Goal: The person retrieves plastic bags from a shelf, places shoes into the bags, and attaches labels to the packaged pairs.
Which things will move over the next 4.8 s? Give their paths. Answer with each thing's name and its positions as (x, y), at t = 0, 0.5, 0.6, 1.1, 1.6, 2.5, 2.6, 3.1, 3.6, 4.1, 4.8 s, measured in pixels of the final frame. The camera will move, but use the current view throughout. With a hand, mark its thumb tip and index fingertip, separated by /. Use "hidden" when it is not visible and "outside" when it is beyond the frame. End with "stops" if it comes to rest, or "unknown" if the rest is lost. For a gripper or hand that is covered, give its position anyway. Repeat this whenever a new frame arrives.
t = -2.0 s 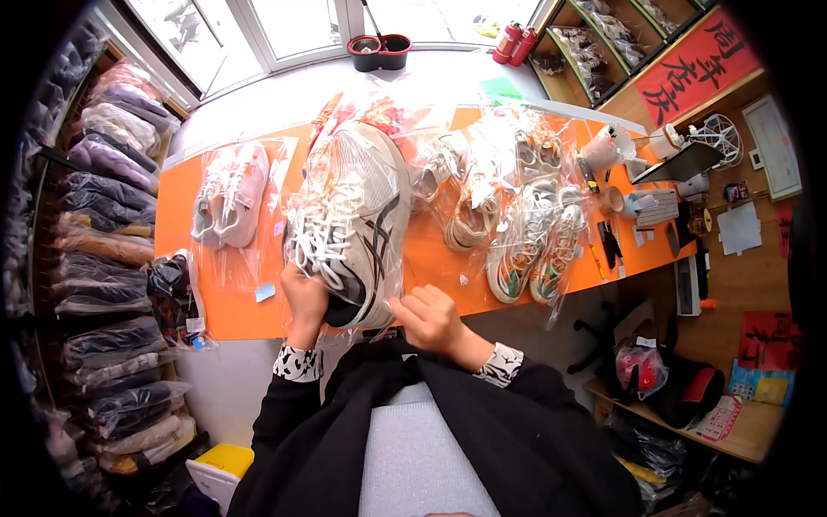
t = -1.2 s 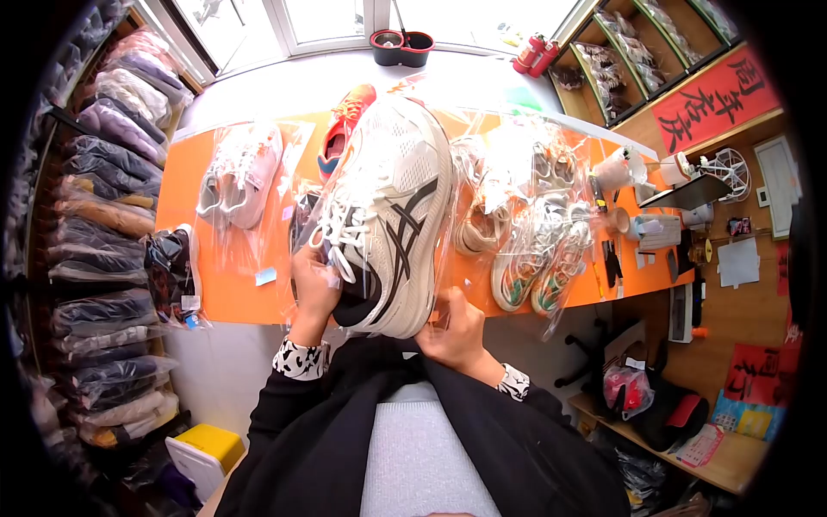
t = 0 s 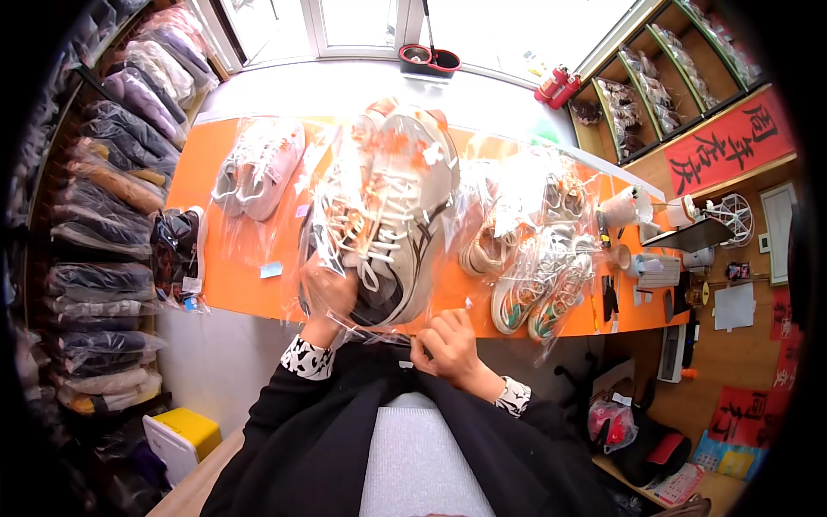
pair of cream sneakers with black stripes: (385, 217) (406, 209) (407, 198) (358, 201) (338, 232) (335, 232) (331, 234) (331, 234) (331, 234) (331, 234) (364, 257)
clear plastic bag with orange print: (385, 213) (406, 187) (407, 182) (356, 206) (341, 235) (339, 237) (339, 237) (333, 240) (343, 233) (342, 237) (367, 250)
left hand: (348, 259)/(349, 243) (378, 257)/(371, 237) (374, 255)/(370, 240) (324, 234)/(325, 215) (331, 251)/(317, 250) (336, 251)/(320, 234) (335, 257)/(322, 241) (257, 315)/(252, 318) (269, 296)/(267, 299) (287, 320)/(283, 325) (254, 309)/(259, 304)
right hand: (410, 345)/(411, 339) (355, 330)/(346, 318) (354, 340)/(349, 331) (410, 351)/(405, 348) (385, 317)/(391, 316) (381, 318)/(385, 317) (383, 319)/(388, 316) (313, 333)/(313, 326) (292, 292)/(284, 263) (308, 288)/(308, 259) (293, 174)/(342, 197)

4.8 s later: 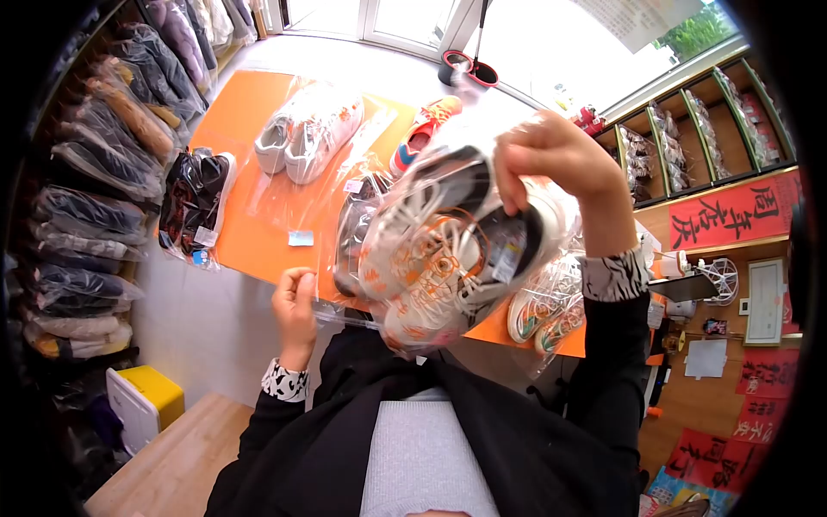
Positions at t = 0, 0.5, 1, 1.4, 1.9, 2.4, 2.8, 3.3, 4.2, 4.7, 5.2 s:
pair of cream sneakers with black stripes: (452, 246) (393, 222) stops
clear plastic bag with orange print: (452, 239) (392, 222) stops
white printed label: hidden hidden (410, 273) (457, 289) (451, 304) (443, 308) (464, 281) (447, 282) (435, 285) hidden hidden
light blue label backing paper: hidden hidden hidden hidden hidden hidden (395, 267) hidden hidden (268, 278) (277, 320)
left hand: (310, 276)/(312, 272) (321, 256)/(328, 253) (375, 228)/(403, 217) (460, 279)/(463, 269) (465, 278)/(465, 285) (458, 278)/(461, 284) (381, 257)/(385, 264) (434, 307)/(431, 305) (421, 311)/(416, 310) (256, 273)/(258, 272) (264, 320)/(271, 316)
right hand: (500, 153)/(518, 189) (425, 118)/(430, 107) (427, 290)/(429, 280) (484, 279)/(480, 279) (476, 294)/(477, 290) (479, 295)/(487, 286) (482, 277)/(486, 280) (444, 281)/(455, 281) (448, 280)/(461, 279) (458, 300)/(454, 298) (462, 300)/(460, 297)

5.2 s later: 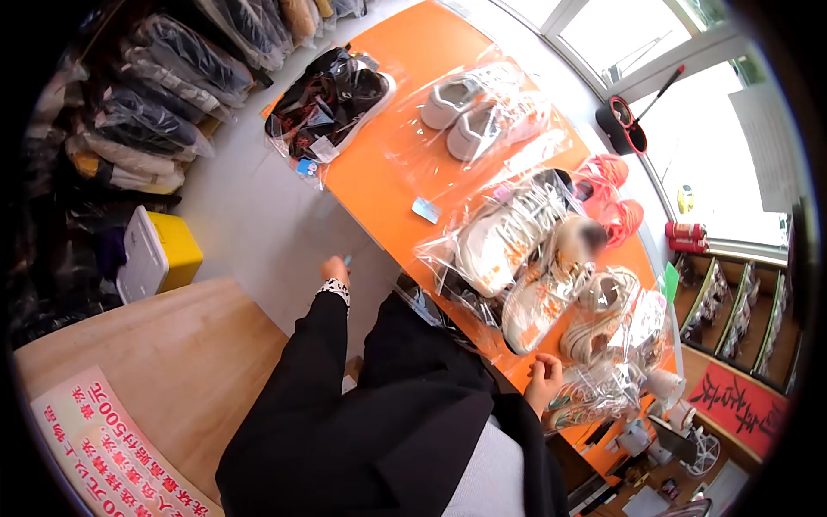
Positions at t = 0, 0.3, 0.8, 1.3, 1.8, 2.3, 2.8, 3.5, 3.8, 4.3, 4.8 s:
pair of cream sneakers with black stripes: (532, 256) (532, 256) (532, 256) (546, 236) (500, 98) (512, 123) stops
clear plastic bag with orange print: (527, 258) (527, 258) (527, 258) (541, 236) (498, 102) (509, 126) stops
bagged pair of pale white sneakers: (481, 114) (481, 114) (481, 114) (491, 107) (436, 48) (451, 56) stops
plain clear plastic bag: hidden hidden hidden hidden hidden (581, 321) (572, 323) (659, 389) (671, 413) (670, 408) (676, 436)
left hand: (334, 255)/(342, 255) (335, 210)/(328, 213) (429, 218)/(430, 204) (467, 146)/(461, 148) (412, 30)/(413, 32) (430, 164)/(420, 171) (567, 274)/(562, 254) (623, 369)/(616, 363) (632, 384)/(627, 380) (638, 386)/(631, 388) (639, 371)/(634, 373)
right hand: (539, 360)/(539, 357) (534, 359)/(534, 357) (594, 242)/(629, 226) (602, 137)/(601, 154) (569, 56)/(566, 60) (584, 296)/(591, 292) (569, 340)/(594, 336) (622, 378)/(634, 372) (636, 406)/(654, 399) (648, 404)/(648, 398) (687, 458)/(696, 464)

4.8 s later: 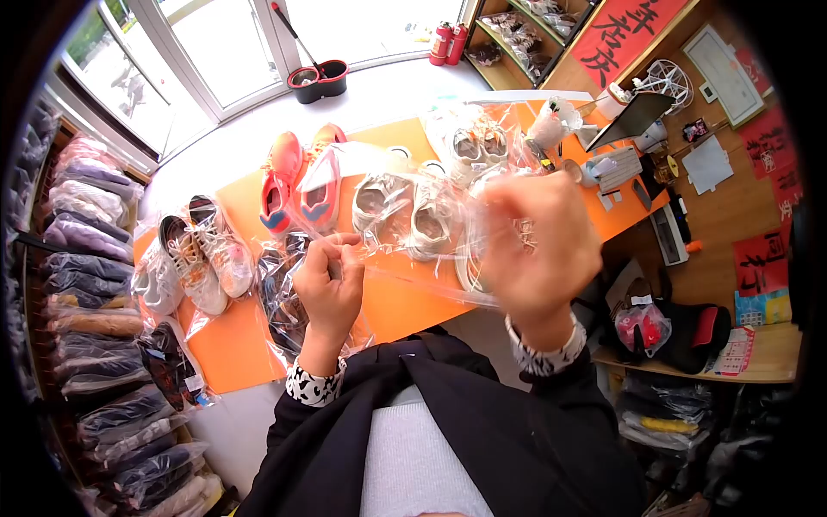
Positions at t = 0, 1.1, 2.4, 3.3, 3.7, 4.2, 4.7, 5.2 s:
pair of neon coral running shoes: (302, 178) (302, 178) (302, 174) (232, 152) (309, 319) (329, 274) (336, 220) (305, 217)
plain clear plastic bag: (407, 226) (385, 201) (357, 199) (351, 212) (340, 194) (357, 207) (316, 204) (292, 203)
left hand: (347, 248)/(342, 257) (335, 249)/(338, 265) (282, 188)/(277, 194) (206, 212)/(208, 207) (248, 356)/(239, 354) (312, 316)/(300, 316) (331, 288)/(324, 280) (312, 280)/(306, 260)
right hand: (482, 190)/(497, 172) (404, 229)/(400, 211) (397, 213)/(391, 197) (378, 194)/(384, 183) (363, 191)/(378, 180) (355, 240)/(355, 237) (325, 300)/(318, 295) (318, 318)/(308, 310)

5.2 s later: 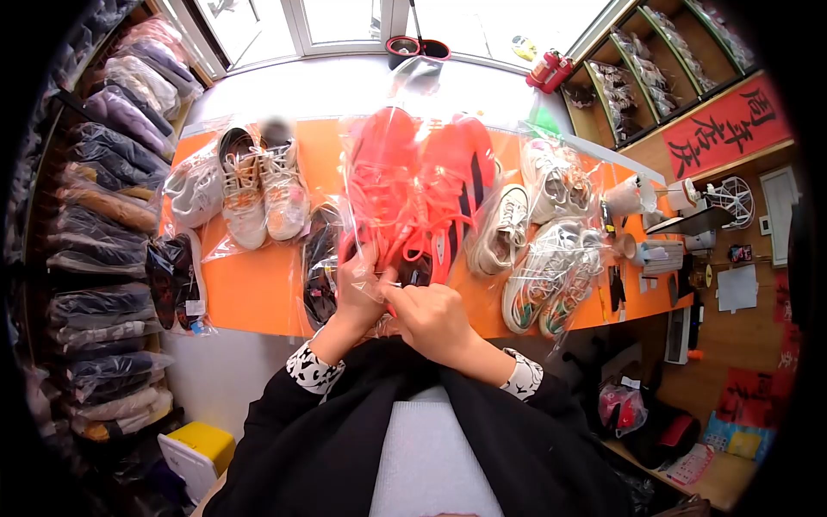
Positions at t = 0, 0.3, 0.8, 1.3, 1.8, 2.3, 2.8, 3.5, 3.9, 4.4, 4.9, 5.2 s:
pair of neon coral running shoes: (416, 200) (420, 214) (418, 231) (415, 236) (419, 237) (419, 237) (423, 242) (433, 232) stops
plain clear plastic bag: (416, 184) (416, 213) (418, 218) (419, 216) (421, 211) (427, 211) (431, 207) (429, 231) (433, 222) stops
white printed label: hidden hidden hidden hidden hidden hidden (359, 233) (329, 244) (409, 255) (448, 273) (473, 307) (483, 319)
left hand: (393, 266)/(395, 243) (400, 257)/(397, 239) (400, 264)/(399, 251) (371, 255)/(364, 252) (377, 247)/(373, 245) (379, 233)/(379, 231) (352, 246)/(343, 252) (324, 249)/(331, 249) (407, 266)/(407, 256) (427, 275)/(427, 274) (480, 293)/(475, 297) (489, 304)/(487, 313)
right hand: (393, 310)/(388, 299) (341, 327)/(344, 321) (350, 305)/(349, 298) (386, 246)/(386, 244) (378, 248)/(381, 247) (376, 245)/(380, 245) (508, 191)/(500, 192) (469, 178)/(463, 176) (421, 261)/(420, 256) (471, 267)/(468, 267) (483, 305)/(492, 296) (502, 311)/(509, 304)

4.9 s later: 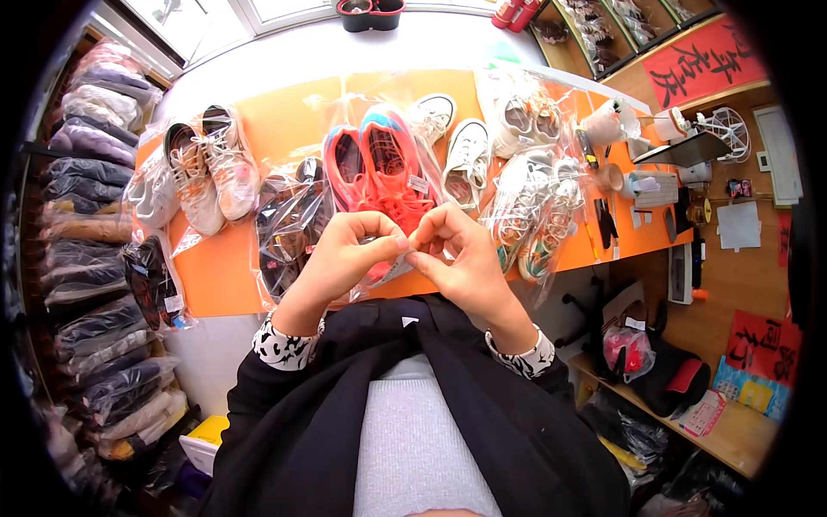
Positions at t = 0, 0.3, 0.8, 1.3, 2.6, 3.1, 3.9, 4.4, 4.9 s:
pair of cream sneakers with black stripes: (211, 168) (211, 168) (211, 168) (211, 168) (211, 168) (211, 168) (211, 168) (211, 168) (205, 134)
clear plastic bag with orange print: (211, 172) (211, 172) (211, 172) (211, 172) (211, 172) (211, 172) (211, 172) (211, 172) (205, 139)
bagged pair of pale white sneakers: (152, 189) (152, 189) (152, 189) (152, 189) (152, 189) (152, 189) (152, 189) (152, 189) (116, 179)
white printed label: (404, 257) (421, 269) (440, 283) (448, 285) (449, 230) (452, 227) hidden hidden hidden
light blue label backing paper: hidden hidden hidden hidden (395, 267) (336, 307) hidden hidden hidden
left hand: (402, 239)/(400, 245) (420, 251)/(420, 262) (452, 257)/(447, 261) (453, 256)/(455, 265) (404, 266)/(394, 265) (325, 305)/(323, 304) (236, 321)/(238, 325) (130, 219)/(128, 223) (82, 171)/(87, 168)
right hand: (410, 254)/(419, 242) (438, 258)/(442, 249) (460, 268)/(463, 255) (467, 269)/(473, 262) (447, 234)/(463, 221) (489, 216)/(495, 219) (253, 231)/(250, 222) (179, 131)/(178, 95) (191, 68)/(198, 81)

